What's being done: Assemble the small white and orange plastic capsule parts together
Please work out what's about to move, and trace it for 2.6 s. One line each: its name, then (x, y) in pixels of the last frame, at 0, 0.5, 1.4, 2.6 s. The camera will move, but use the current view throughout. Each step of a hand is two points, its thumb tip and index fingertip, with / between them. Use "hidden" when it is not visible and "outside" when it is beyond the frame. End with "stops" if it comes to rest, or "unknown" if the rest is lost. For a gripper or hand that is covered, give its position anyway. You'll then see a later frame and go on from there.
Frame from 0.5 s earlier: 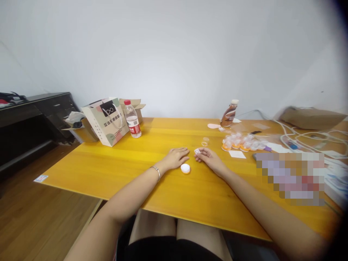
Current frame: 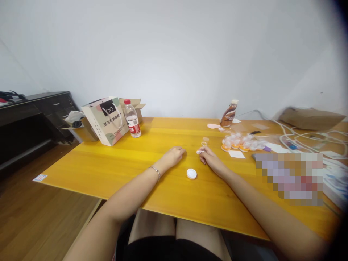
bunch of small white dice: (200, 152) (202, 152) (195, 152) (192, 153)
left hand: (183, 154)/(185, 156) (183, 153)/(186, 153) (185, 151)/(186, 150) (190, 154)/(193, 151)

